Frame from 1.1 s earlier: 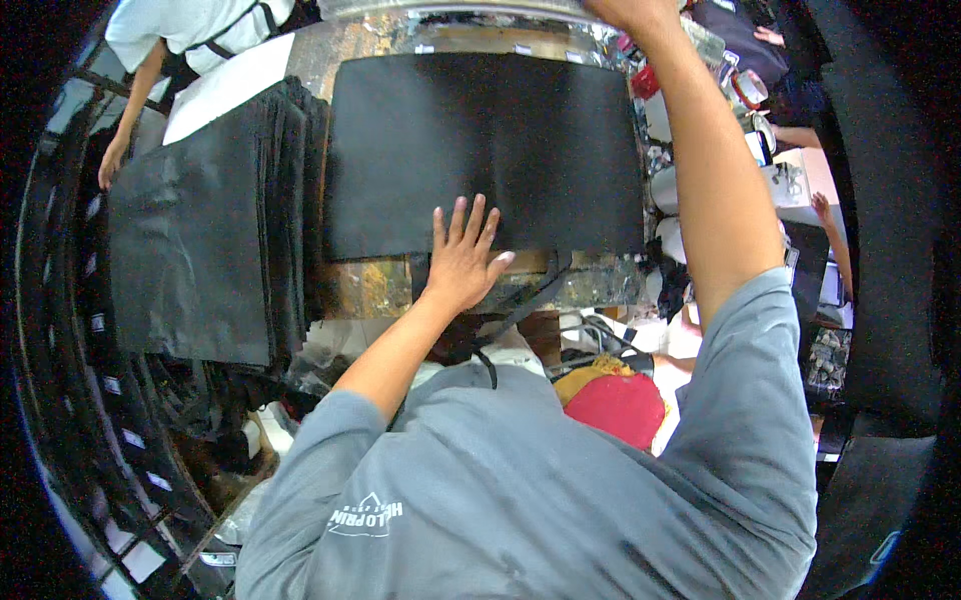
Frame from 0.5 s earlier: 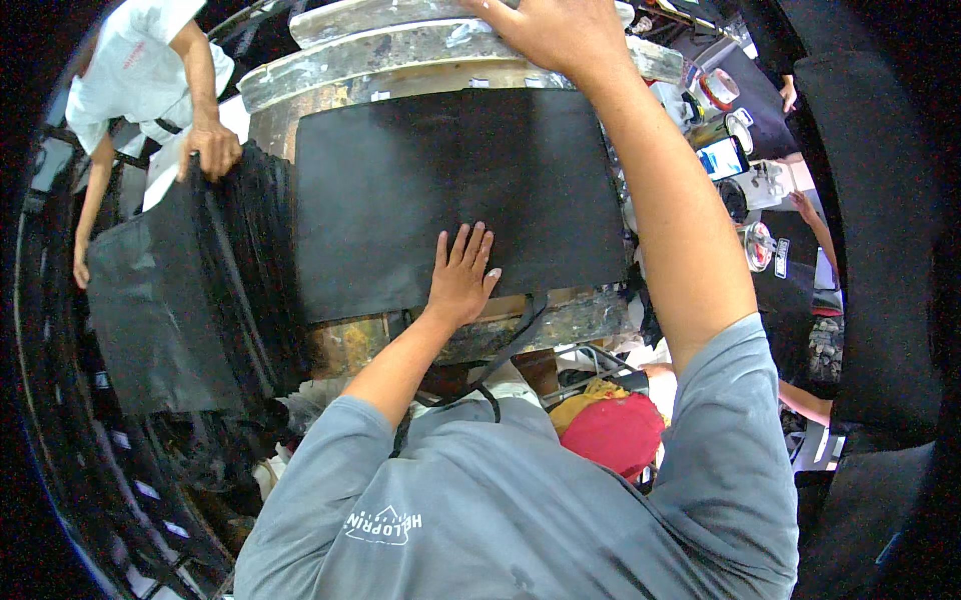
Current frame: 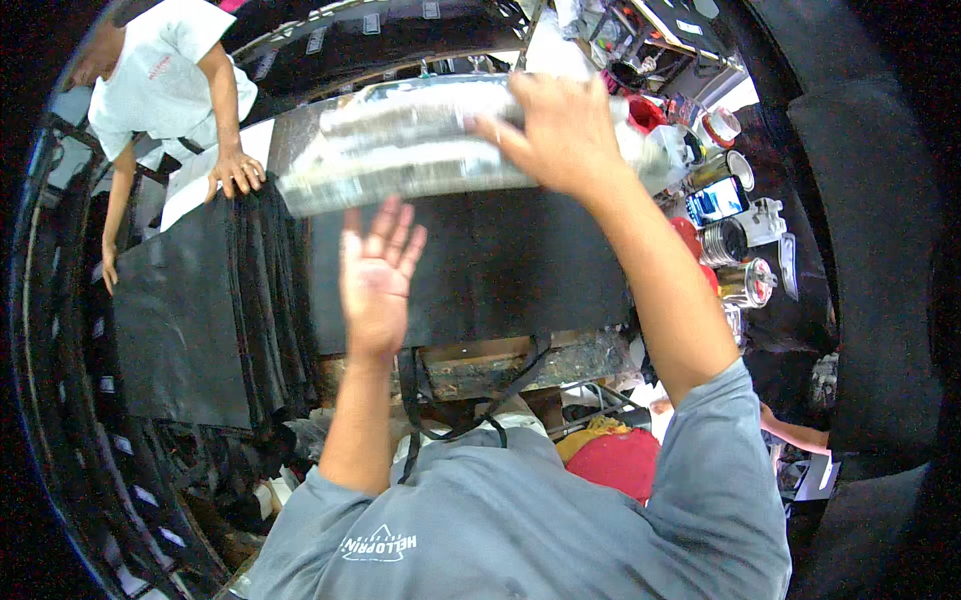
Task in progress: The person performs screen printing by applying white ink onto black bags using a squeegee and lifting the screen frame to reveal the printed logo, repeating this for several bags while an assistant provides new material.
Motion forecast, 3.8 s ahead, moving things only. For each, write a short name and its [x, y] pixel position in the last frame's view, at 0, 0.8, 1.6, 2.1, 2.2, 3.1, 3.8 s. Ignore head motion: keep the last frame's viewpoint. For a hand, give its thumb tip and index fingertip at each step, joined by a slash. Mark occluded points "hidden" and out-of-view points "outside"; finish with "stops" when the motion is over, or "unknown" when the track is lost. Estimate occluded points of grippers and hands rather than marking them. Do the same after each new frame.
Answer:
screen printing frame: [473, 153] [466, 193] [467, 199] [467, 199] [467, 199] [472, 185] [461, 111]
wooden squeegee: [458, 108] [458, 191] [459, 180] [464, 246] [465, 262] [471, 268] [455, 55]
black tote bag: [468, 262] [468, 262] [468, 262] [468, 262] [468, 262] [468, 262] [451, 237]
left hand: [373, 262]/[385, 220] [354, 303]/[396, 310] [434, 194]/[416, 179] [439, 264]/[421, 248] [440, 276]/[422, 256] [380, 311]/[343, 275] [284, 264]/[280, 275]
right hand: [481, 127]/[521, 96] [504, 195]/[492, 174] [500, 182]/[496, 171] [507, 242]/[503, 238] [509, 256]/[504, 249] [484, 281]/[512, 240] [481, 55]/[537, 53]

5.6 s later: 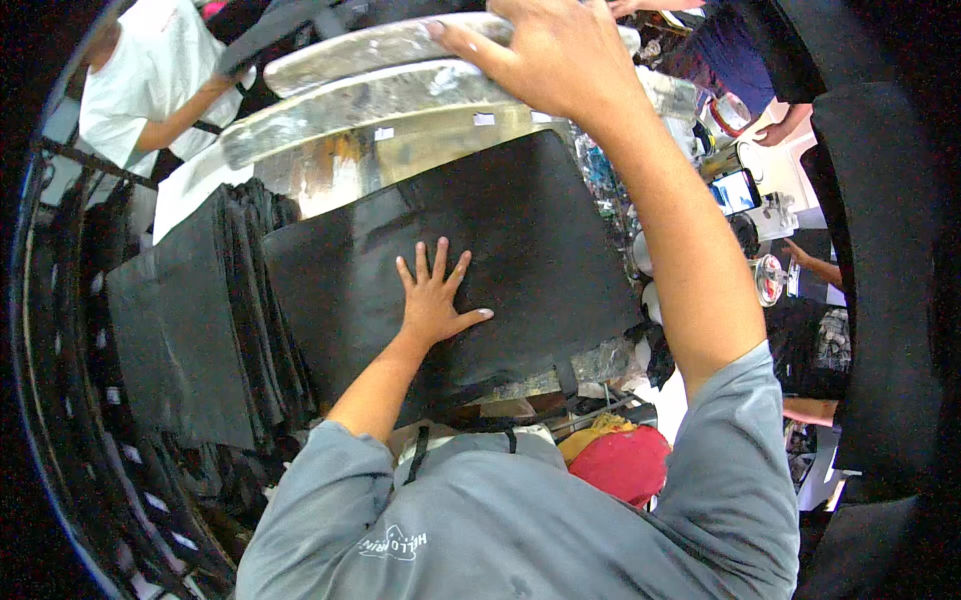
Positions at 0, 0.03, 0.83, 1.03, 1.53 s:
screen printing frame: [451, 105] [450, 100] [447, 93] [460, 113] [464, 198]
wooden squeegee: [428, 40] [426, 34] [414, 36] [433, 57] [450, 219]
black tote bag: [453, 277] [457, 275] [460, 242] stops
left hand: [489, 309]/[467, 250] [494, 310]/[474, 248] [454, 261]/[414, 212] [444, 296]/[396, 242] [311, 318]/[363, 305]
right hand: [441, 29]/[514, 39] [440, 20]/[514, 32] [437, 22]/[517, 23] [435, 58]/[505, 40] [494, 241]/[493, 199]

